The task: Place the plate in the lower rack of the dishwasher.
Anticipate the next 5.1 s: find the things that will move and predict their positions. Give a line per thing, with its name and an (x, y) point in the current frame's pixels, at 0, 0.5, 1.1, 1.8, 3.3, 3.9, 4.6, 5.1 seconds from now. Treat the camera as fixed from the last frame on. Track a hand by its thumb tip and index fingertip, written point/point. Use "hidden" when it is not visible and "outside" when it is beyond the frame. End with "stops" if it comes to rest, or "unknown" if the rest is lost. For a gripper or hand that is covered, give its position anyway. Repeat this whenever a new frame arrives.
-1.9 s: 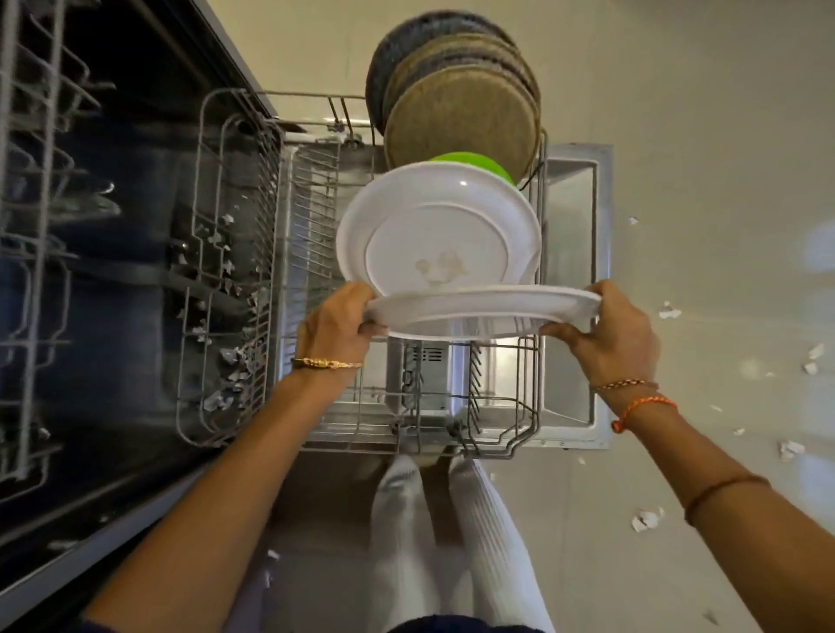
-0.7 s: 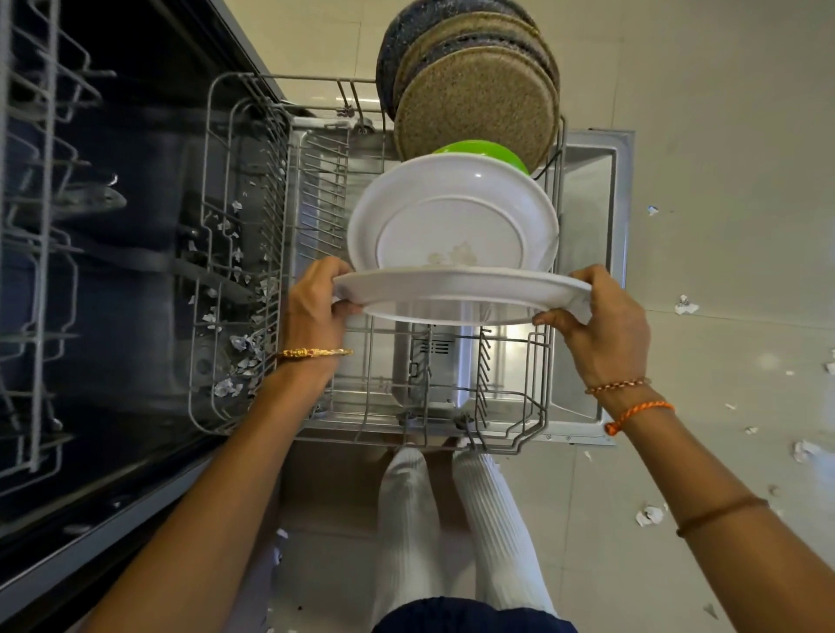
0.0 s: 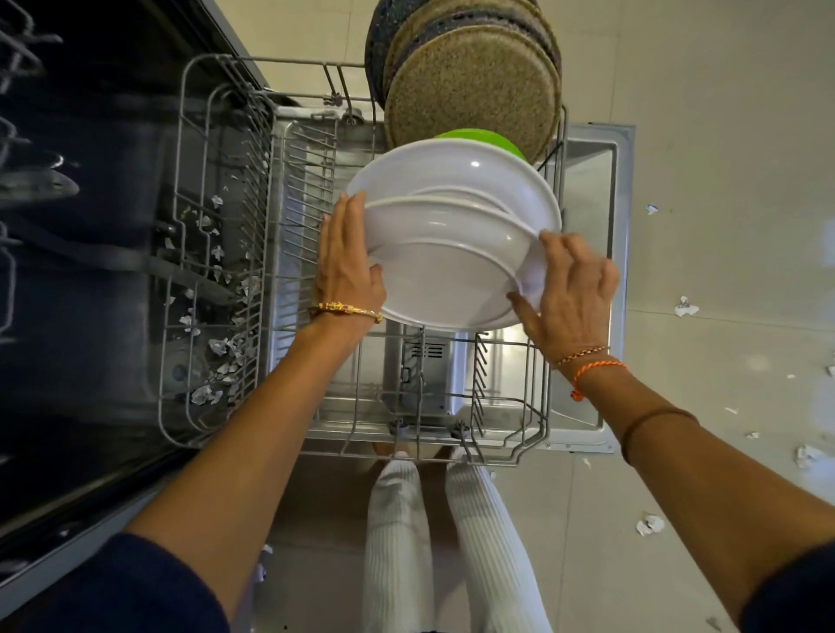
left hand: (372, 259)/(350, 182) (369, 278)/(370, 217) unknown
right hand: (517, 284)/(550, 228) (513, 303)/(480, 247) unknown

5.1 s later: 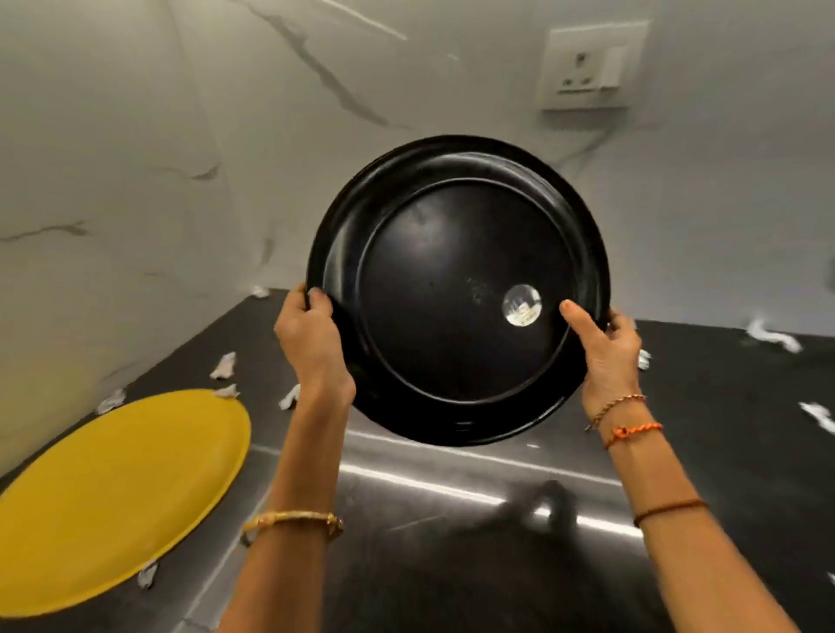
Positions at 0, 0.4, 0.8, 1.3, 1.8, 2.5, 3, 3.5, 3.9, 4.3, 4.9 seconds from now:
black plate: (458, 290) outside hidden hidden hidden hidden hidden hidden hidden hidden hidden
left hand: (317, 280)/(336, 276) outside/(825, 366) unknown
right hand: (562, 305)/(576, 300) outside unknown

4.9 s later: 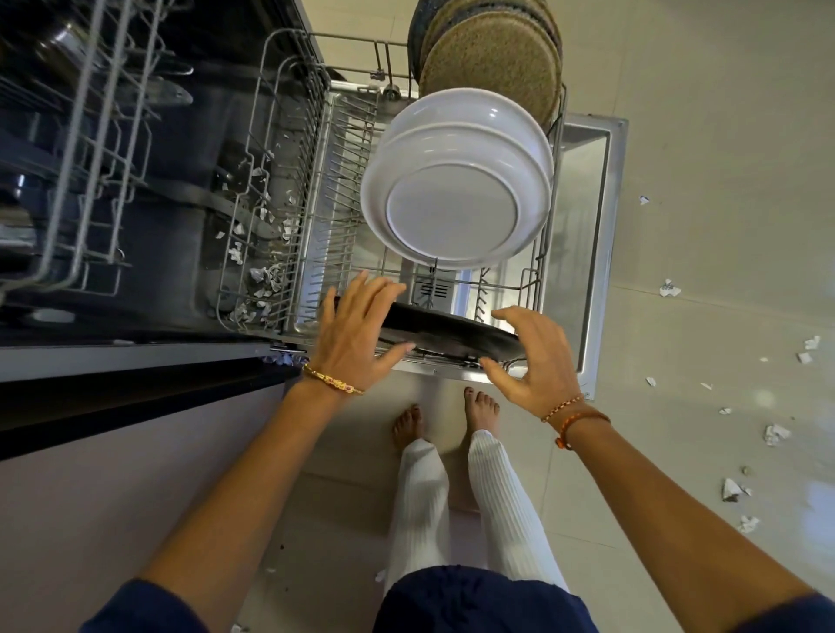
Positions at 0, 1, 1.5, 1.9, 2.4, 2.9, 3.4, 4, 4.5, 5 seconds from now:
black plate: (444, 335) (426, 334) stops
left hand: (416, 344)/(401, 291) outside unknown

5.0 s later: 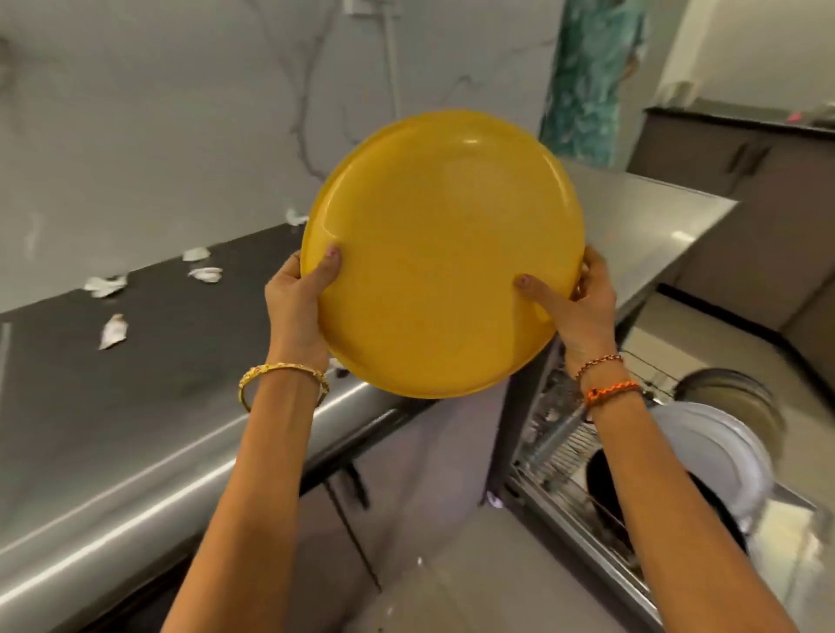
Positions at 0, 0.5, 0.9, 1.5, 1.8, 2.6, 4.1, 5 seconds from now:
yellow plate: (442, 255) (815, 333) (799, 364) (723, 449) (708, 477) (682, 487) (677, 451) (677, 451)
left hand: (343, 244)/(340, 242) (723, 303)/(713, 292) (740, 335)/(707, 320) (684, 416)/(672, 405) (671, 446)/(664, 434) (652, 451)/(646, 440) (581, 341)/(559, 339) unknown
right hand: (520, 277)/(569, 240) outside outside (772, 481)/(798, 494) (755, 514)/(774, 525) (734, 533)/(738, 530) (637, 308)/(640, 308) unknown

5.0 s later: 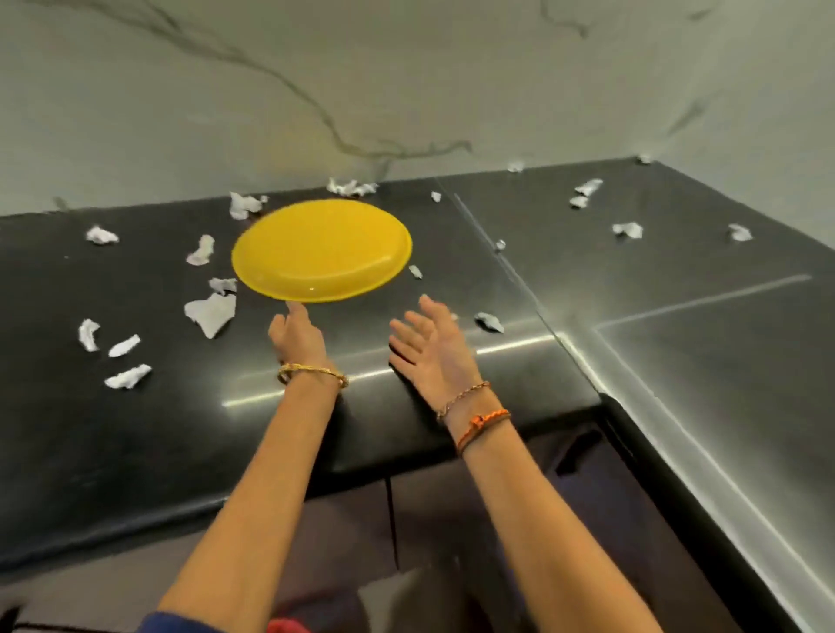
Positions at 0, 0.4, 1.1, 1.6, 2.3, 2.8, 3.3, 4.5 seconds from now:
yellow plate: (322, 249) (322, 249) (335, 230) (421, 173) outside hidden hidden outside
left hand: (294, 318)/(295, 318) (291, 268)/(290, 253) (286, 239)/(290, 222) (312, 159)/(314, 154) outside unknown
right hand: (415, 301)/(400, 312) (395, 241)/(385, 246) (388, 235)/(384, 230) (488, 199)/(506, 183) unknown

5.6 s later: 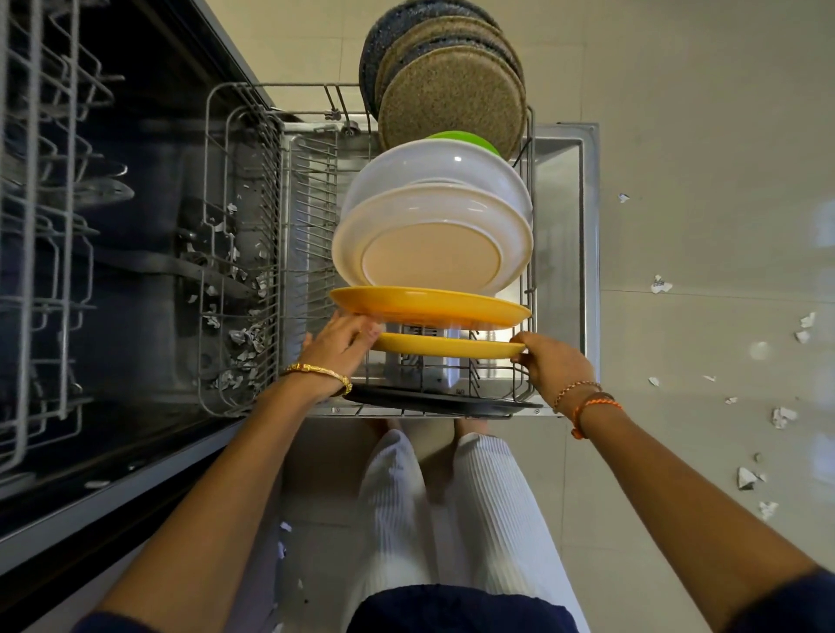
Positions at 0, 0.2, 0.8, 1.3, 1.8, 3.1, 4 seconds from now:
left hand: (372, 320)/(381, 330) (383, 302)/(380, 311) (395, 325)/(375, 310) (441, 406)/(448, 375) outside (653, 315)/(739, 272) (507, 260)/(506, 287)
right hand: (519, 347)/(514, 337) (514, 345)/(517, 324) (527, 338)/(529, 322) (577, 339)/(577, 316) (579, 492)/(568, 486) (640, 115)/(618, 132) (509, 197)/(510, 199)

